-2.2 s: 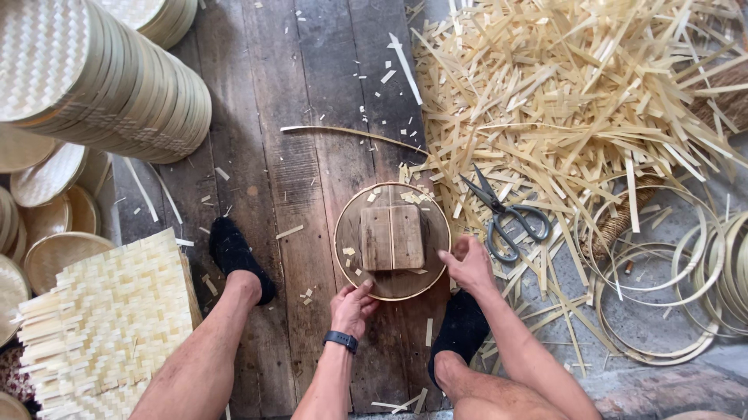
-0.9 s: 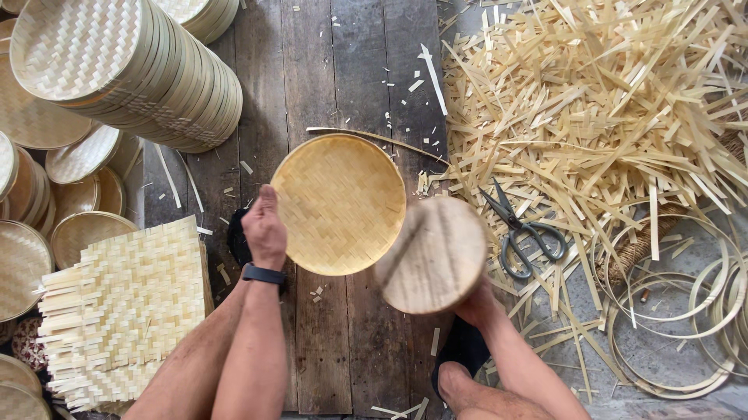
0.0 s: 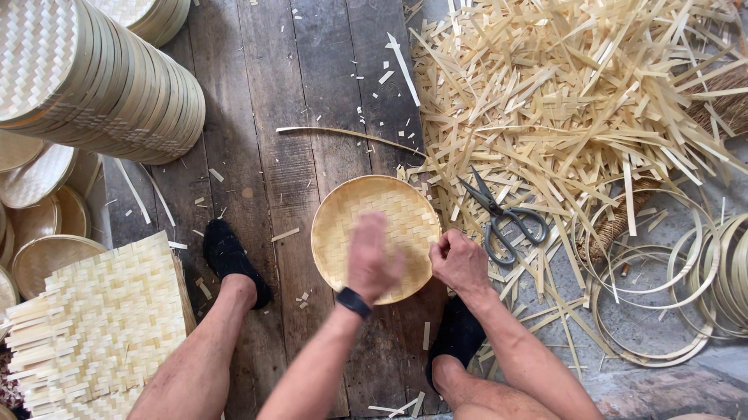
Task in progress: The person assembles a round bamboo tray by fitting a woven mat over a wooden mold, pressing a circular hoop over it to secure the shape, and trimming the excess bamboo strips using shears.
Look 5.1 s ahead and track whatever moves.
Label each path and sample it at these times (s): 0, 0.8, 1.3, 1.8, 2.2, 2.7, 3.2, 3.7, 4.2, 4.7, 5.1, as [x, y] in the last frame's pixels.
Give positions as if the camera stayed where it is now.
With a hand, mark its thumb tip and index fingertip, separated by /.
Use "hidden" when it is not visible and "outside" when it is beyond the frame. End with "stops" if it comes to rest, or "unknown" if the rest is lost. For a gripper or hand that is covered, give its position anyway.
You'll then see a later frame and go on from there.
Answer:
round woven bamboo tray: [375, 239] [359, 229] [228, 72] outside outside outside [21, 50] stops
woven bamboo mat: [103, 321] [103, 321] [103, 321] [103, 321] [103, 321] [103, 321] [96, 357] [189, 241] [390, 229] stops
left hand: [397, 246]/[383, 214] [408, 276]/[409, 252] [205, 160]/[210, 148] [27, 115]/[34, 93] [23, 112]/[29, 85] [38, 112]/[18, 86] [186, 333]/[166, 342] [181, 320]/[175, 321] [372, 294]/[361, 270] [328, 245]/[324, 245] [330, 247]/[323, 242]
right hand: [434, 243]/[444, 246] [458, 253]/[456, 246] [438, 292]/[440, 285] [437, 290]/[438, 284] [438, 289]/[439, 282] [439, 291]/[441, 283] [431, 295]/[436, 288] [433, 289]/[437, 285] [448, 234]/[448, 230] [437, 241]/[444, 239] [458, 233]/[464, 229]

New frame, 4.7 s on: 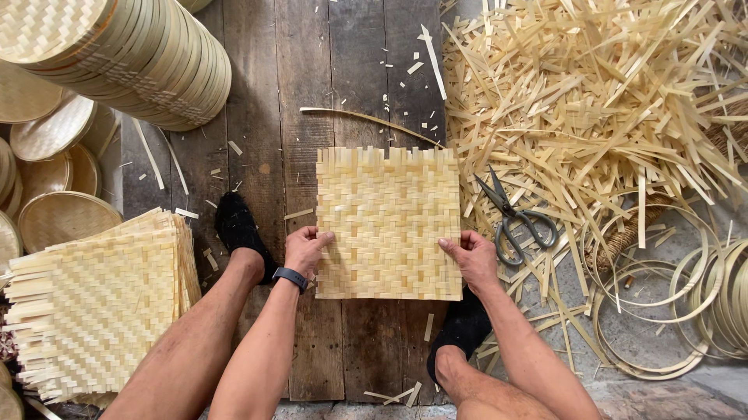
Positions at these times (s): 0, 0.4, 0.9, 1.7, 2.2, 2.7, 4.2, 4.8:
thin bamboo hoop: hidden hidden [675, 326] [526, 228] [460, 231] [463, 261] [437, 253] [439, 282]
left hand: [331, 233]/[327, 234] [333, 236]/[325, 230] [330, 226]/[309, 215] [425, 187]/[446, 193] [368, 194]/[377, 213] [388, 218]/[410, 218] [352, 192]/[363, 214] [367, 208]/[364, 232]
right hand: [441, 241]/[448, 240] [463, 235]/[468, 232] [628, 308]/[633, 306] [658, 235]/[625, 247] [560, 198]/[554, 227] [516, 225]/[543, 200] [539, 217]/[514, 233] [534, 230]/[531, 266]

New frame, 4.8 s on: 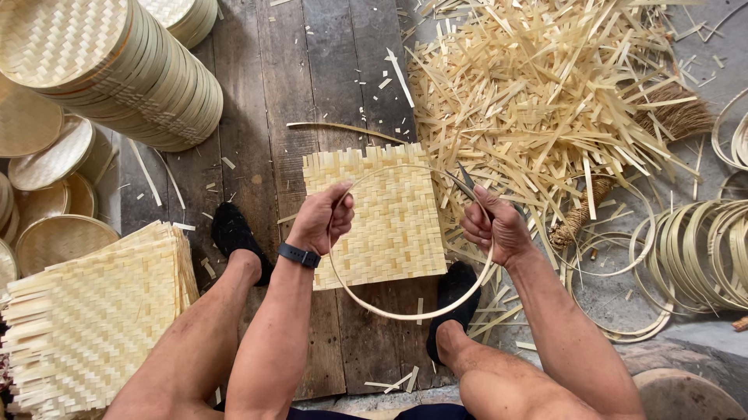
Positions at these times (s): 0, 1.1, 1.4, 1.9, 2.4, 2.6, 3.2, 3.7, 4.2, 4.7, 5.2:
thin bamboo hoop: [410, 241] [374, 214] [371, 214] [373, 215] [376, 215] [376, 217] [374, 206] stops
left hand: [344, 184]/[343, 204] [319, 219]/[318, 205] [315, 223]/[315, 207] [320, 225]/[316, 213] [324, 220]/[319, 215] [324, 221]/[318, 217] [327, 201]/[320, 192] [367, 160]/[365, 158] stops
right hand: [481, 189]/[484, 219] [424, 202]/[429, 198] [422, 203]/[426, 199] [423, 200]/[427, 198] [427, 202]/[431, 199] [425, 201]/[430, 197] [364, 261]/[364, 204] [369, 251]/[355, 218] [350, 263]/[353, 224] [349, 262]/[355, 224] [348, 223]/[354, 212]

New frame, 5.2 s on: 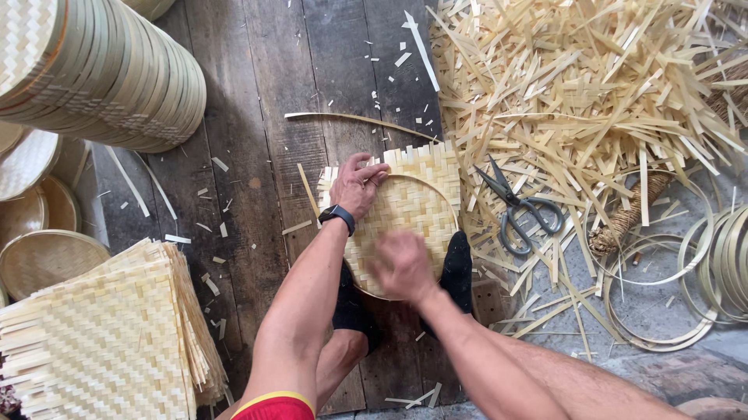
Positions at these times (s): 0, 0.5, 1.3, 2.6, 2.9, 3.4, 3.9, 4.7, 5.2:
woven bamboo mat: [394, 224] [392, 237] [391, 241] [384, 245] [383, 244] [393, 251] stops
thin bamboo hoop: [399, 237] [392, 239] [391, 243] [387, 247] [385, 246] [393, 257] stops
dark metal shears: [515, 204] [515, 204] [515, 204] [501, 211] [522, 250] [495, 245] [470, 229] [458, 224] [464, 223]
left hand: [384, 175]/[385, 169] [382, 173]/[377, 186] [344, 187]/[341, 208] [419, 253]/[345, 225] [412, 273]/[376, 219] [413, 285]/[396, 223] [428, 270]/[403, 216] [418, 287]/[416, 226] [410, 284]/[411, 224]
right hand: [364, 261]/[371, 246] [408, 170]/[406, 183] [422, 174]/[425, 197] [507, 246]/[518, 228] [505, 269]/[528, 269] [489, 266]/[510, 244] [479, 234]/[496, 236] [479, 229]/[488, 230] [478, 229]/[489, 225]

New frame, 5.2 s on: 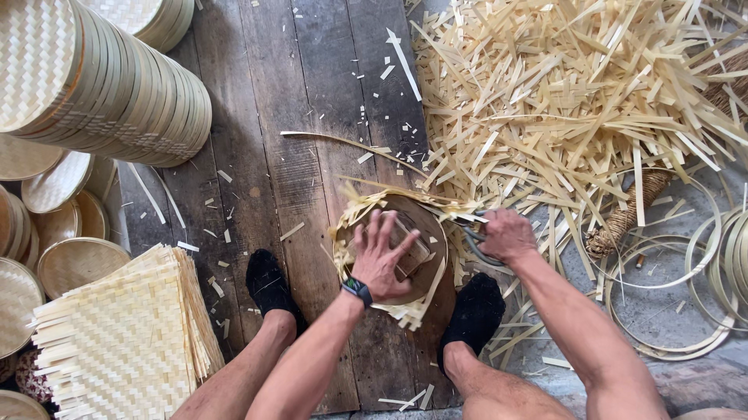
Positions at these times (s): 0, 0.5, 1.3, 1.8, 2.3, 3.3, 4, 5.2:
bunch of bamboo trimmings: hidden hidden hidden hidden hidden [458, 214] [447, 201] [450, 204]
left hand: [409, 280]/[406, 220] [428, 262]/[388, 210] [413, 292]/[416, 226] [422, 266]/[386, 211] [429, 265]/[383, 216] [402, 297]/[418, 239] [422, 274]/[402, 221] [405, 301]/[419, 241]
right hand: [481, 229]/[494, 224] [481, 228]/[498, 229] [476, 223]/[490, 224] [482, 231]/[494, 232] [477, 223]/[490, 221] [475, 232]/[491, 216] [457, 232]/[473, 210] [480, 226]/[485, 224]

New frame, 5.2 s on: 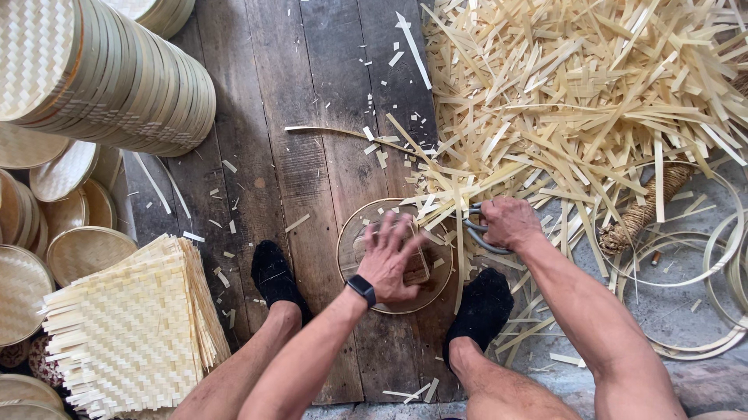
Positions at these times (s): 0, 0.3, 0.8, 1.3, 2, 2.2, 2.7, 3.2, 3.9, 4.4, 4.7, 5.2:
round wooden mold: [395, 254] [397, 255] [397, 257] [397, 257] [397, 257] [397, 257] [397, 257] [397, 257] [397, 257] [401, 262] [399, 241] [401, 239]
thin bamboo hoop: [395, 255] [397, 256] [397, 257] [397, 257] [397, 257] [397, 257] [397, 257] [398, 256] [402, 258] [403, 262] [400, 242] [403, 240]
dark metal shears: [467, 216] [459, 220] [540, 196] [542, 167] [490, 202] [522, 179] [519, 233] [521, 214] stops
long curved bamboo strip: [361, 135] [361, 135] [361, 135] [361, 135] [361, 135] [386, 124] hidden hidden hidden hidden hidden hidden
bunch of bamboo trimmings: [458, 196] [458, 193] [481, 162] [492, 121] hidden hidden hidden hidden hidden hidden hidden hidden
left hand: [410, 296]/[424, 235] [415, 296]/[423, 226] [418, 294]/[423, 228] [415, 293]/[423, 227] [422, 268]/[409, 211] [363, 180]/[329, 154] [554, 171]/[551, 130] [403, 194]/[397, 192] [362, 195]/[360, 196] [352, 240]/[346, 240] [358, 271]/[364, 270] [386, 286]/[390, 282]
right hand: [489, 219]/[494, 217] [468, 225]/[485, 212] [534, 215]/[557, 227] [537, 173]/[564, 177] [480, 208]/[496, 212] [509, 188]/[528, 203] [508, 247]/[524, 256] [456, 238]/[459, 234] [454, 251]/[462, 248] [453, 248]/[455, 248] [450, 260]/[448, 265] [453, 263]/[448, 252]

